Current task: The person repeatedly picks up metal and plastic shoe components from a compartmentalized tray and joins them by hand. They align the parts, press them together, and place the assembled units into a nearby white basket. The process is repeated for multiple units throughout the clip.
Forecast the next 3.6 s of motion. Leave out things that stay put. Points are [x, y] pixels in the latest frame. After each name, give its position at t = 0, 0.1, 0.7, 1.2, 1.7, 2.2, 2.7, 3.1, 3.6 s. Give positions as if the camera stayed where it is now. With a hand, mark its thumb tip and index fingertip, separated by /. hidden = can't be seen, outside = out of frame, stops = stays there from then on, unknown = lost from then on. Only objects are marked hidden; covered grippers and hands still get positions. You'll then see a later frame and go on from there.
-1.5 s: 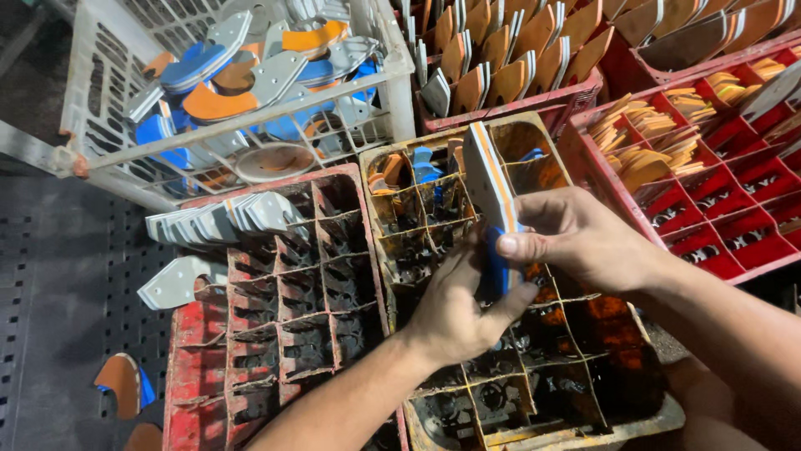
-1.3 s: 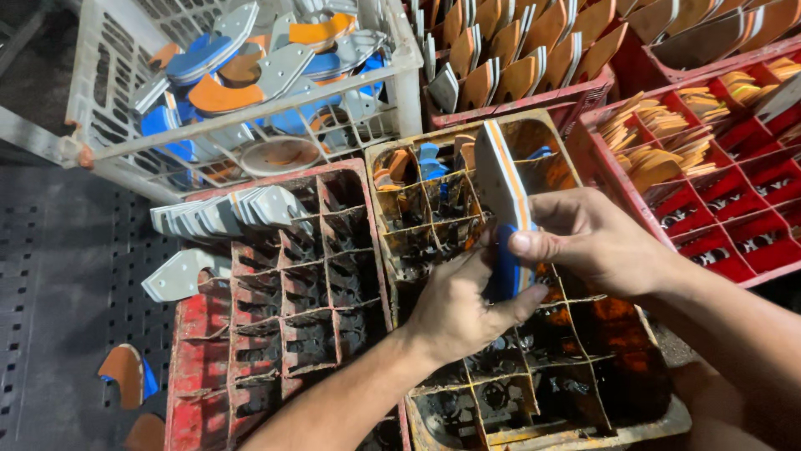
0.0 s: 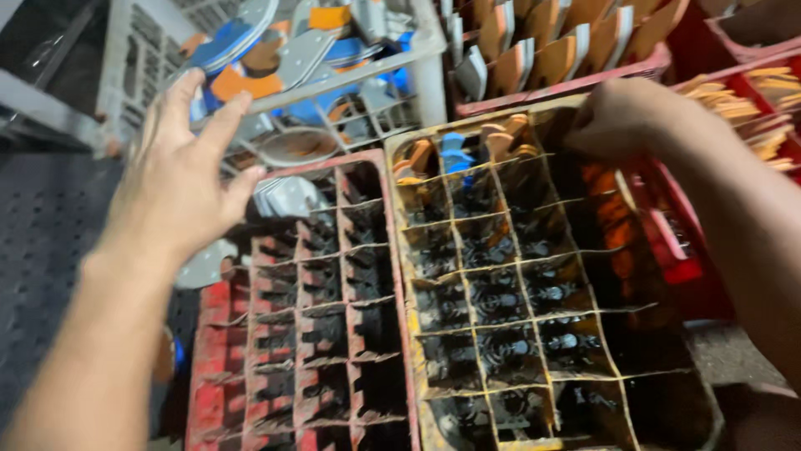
stack of curved gray metal plates: [295, 197] [295, 197] [295, 197] [395, 219] [573, 243] [631, 158] [586, 191] [578, 190] [568, 189]
curved blue plastic piece: hidden hidden hidden [555, 161] [520, 238] [492, 182] [516, 215] stops
left hand: [264, 175]/[251, 109] [272, 196]/[249, 137] [292, 231]/[279, 183] [383, 231]/[359, 145] [582, 276]/[563, 167] [512, 208]/[498, 174] [531, 233]/[512, 217] [530, 235]/[515, 226] [529, 234]/[515, 218]
right hand: [575, 137]/[592, 132] [570, 143]/[588, 136] [564, 127]/[575, 117] [598, 118]/[590, 103] [566, 270]/[538, 226] [588, 200]/[563, 154] [543, 209]/[536, 182] [539, 218]/[530, 185] [531, 220]/[525, 194]

